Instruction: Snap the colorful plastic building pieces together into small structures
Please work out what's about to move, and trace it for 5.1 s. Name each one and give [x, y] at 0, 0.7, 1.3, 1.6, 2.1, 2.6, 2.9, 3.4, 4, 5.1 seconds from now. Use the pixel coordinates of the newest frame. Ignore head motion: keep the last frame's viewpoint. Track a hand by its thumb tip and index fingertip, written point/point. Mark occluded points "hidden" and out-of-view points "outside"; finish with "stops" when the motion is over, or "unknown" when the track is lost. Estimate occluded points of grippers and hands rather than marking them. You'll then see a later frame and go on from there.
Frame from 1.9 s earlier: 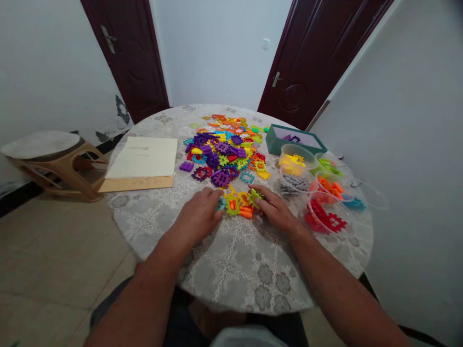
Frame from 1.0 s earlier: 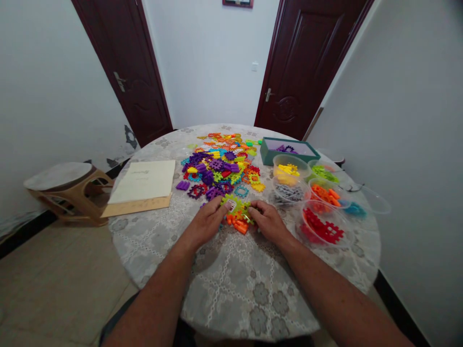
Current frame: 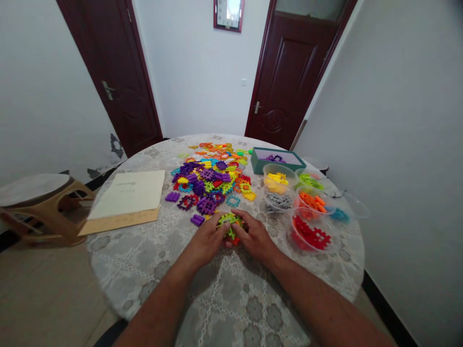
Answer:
lime green building pieces: [230, 223] [247, 215] [312, 178] [309, 180] stops
yellow building pieces: hidden hidden [234, 222] [234, 222] [233, 222] [237, 220] [240, 214] [233, 216] [239, 213] [278, 178]
orange building pieces: [232, 241] [232, 241] [232, 241] [232, 241] [232, 241] [232, 241] [232, 241] [232, 241] [232, 238] [231, 227]
left hand: [232, 223]/[234, 219] [231, 220]/[232, 216] [198, 215]/[198, 207] [199, 220]/[202, 211] [207, 223]/[214, 221] [212, 230]/[211, 227] [213, 222]/[211, 218] [229, 229]/[230, 221] [232, 257]/[233, 232] unknown
right hand: [234, 226]/[230, 212] [245, 222]/[247, 221] [313, 175]/[315, 177] [312, 169]/[311, 166] [236, 229]/[228, 215] [237, 229]/[233, 215] [240, 217]/[238, 210] [230, 224]/[229, 220] [239, 215]/[236, 201] [239, 233]/[235, 220]

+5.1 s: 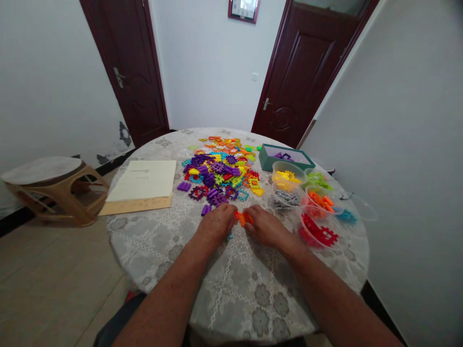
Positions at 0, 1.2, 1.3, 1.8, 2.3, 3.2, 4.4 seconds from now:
orange building pieces: [241, 218] [255, 207] [277, 194] [320, 193] [320, 201] stops
light blue grid piece: [227, 224] [227, 224] [227, 224] [227, 224] [227, 224] [226, 232] [355, 200]
right hand: [248, 224]/[243, 213] [250, 209]/[248, 203] [272, 198]/[268, 190] [314, 188]/[317, 193] [327, 196]/[327, 195] [226, 244]/[224, 226] [365, 203]/[362, 199]

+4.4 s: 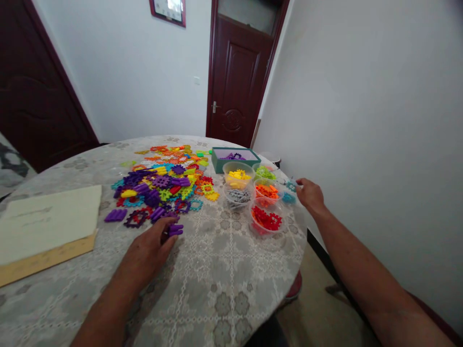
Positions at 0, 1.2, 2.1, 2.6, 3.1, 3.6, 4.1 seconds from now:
light blue grid piece: [292, 185] [291, 199] stops
purple grid piece and blocks: hidden [166, 221] [185, 235] [189, 239] [208, 258] stops
teal square frame: [195, 205] hidden hidden hidden [193, 224] stops
left hand: [177, 234]/[178, 221] [148, 228]/[142, 212] [176, 240]/[169, 222] [175, 237]/[168, 220] [154, 203]/[139, 191] [164, 209]/[158, 207] [182, 229]/[179, 218]
right hand: [299, 186]/[297, 183] [195, 210]/[195, 211] [187, 212]/[187, 218] [192, 211]/[183, 213] [199, 207]/[191, 208] [197, 211]/[189, 211] [200, 207]/[192, 208]

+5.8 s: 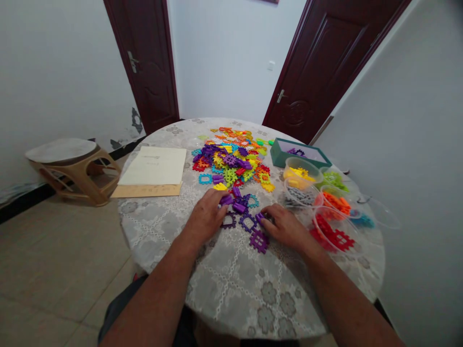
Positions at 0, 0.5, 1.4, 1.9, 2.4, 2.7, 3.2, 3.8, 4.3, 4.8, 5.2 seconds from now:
purple grid piece and blocks: [259, 240] [259, 240] [261, 241] [261, 240] [260, 241] [261, 227] [253, 219] [296, 170] [289, 147] [292, 151] [292, 151]
left hand: [226, 206]/[231, 196] [220, 202]/[225, 190] [224, 203]/[228, 193] [224, 203]/[228, 192] [224, 203]/[229, 192] [233, 212]/[241, 201] [242, 228]/[255, 211] [215, 190]/[214, 186] [208, 190]/[210, 187] [206, 198]/[209, 191] [212, 202]/[215, 194]
right hand: [263, 219]/[260, 216] [260, 236]/[257, 234] [264, 241]/[265, 240] [262, 251]/[258, 231] [261, 255]/[255, 235] [254, 237]/[258, 229] [246, 230]/[248, 218] [286, 180]/[289, 174] [290, 134]/[291, 136] [248, 191]/[244, 186] [240, 209]/[239, 195]

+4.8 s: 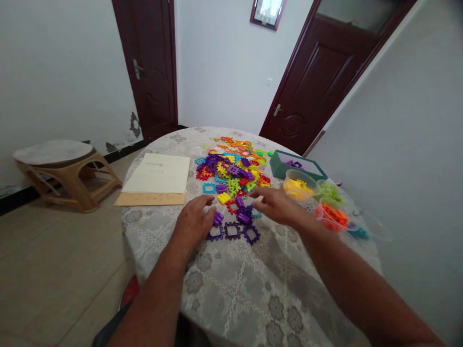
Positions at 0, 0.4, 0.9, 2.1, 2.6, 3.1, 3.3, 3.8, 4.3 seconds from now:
purple ridged blocks: [244, 218] [244, 212] [251, 217] [235, 211] [229, 213] [221, 218] [230, 213] [227, 217] [225, 215]
left hand: [213, 208]/[216, 201] [219, 212]/[221, 204] [223, 216]/[227, 208] [234, 214]/[228, 194] [226, 209]/[224, 209] [207, 196]/[207, 192] [212, 201]/[212, 196] [222, 211]/[223, 207] [232, 221]/[230, 210]
right hand: [254, 202]/[250, 197] [244, 220]/[244, 205] [248, 216]/[247, 214] [237, 212]/[237, 210] [238, 214]/[231, 209] [225, 224]/[219, 218] [237, 212]/[230, 209] stops

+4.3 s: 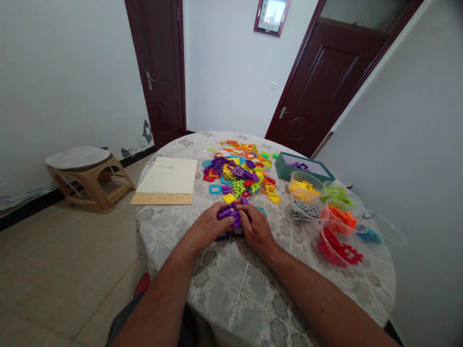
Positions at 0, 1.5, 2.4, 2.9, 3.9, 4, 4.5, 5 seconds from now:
purple ridged blocks: [230, 214] hidden [299, 165] stops
dark purple square frames: [228, 229] [228, 229] [228, 229] [235, 224] [233, 224] [234, 223] [234, 223] [226, 217]
dark purple solid piece: hidden [250, 215] [248, 216] [249, 219] [257, 211] [256, 212] [239, 220] [227, 216]
left hand: [236, 219]/[235, 209] [228, 245]/[235, 221] [223, 235]/[225, 229] [233, 222]/[237, 217] [236, 225]/[238, 222] [237, 225]/[239, 215] [238, 226]/[238, 223] [233, 215]/[230, 209]

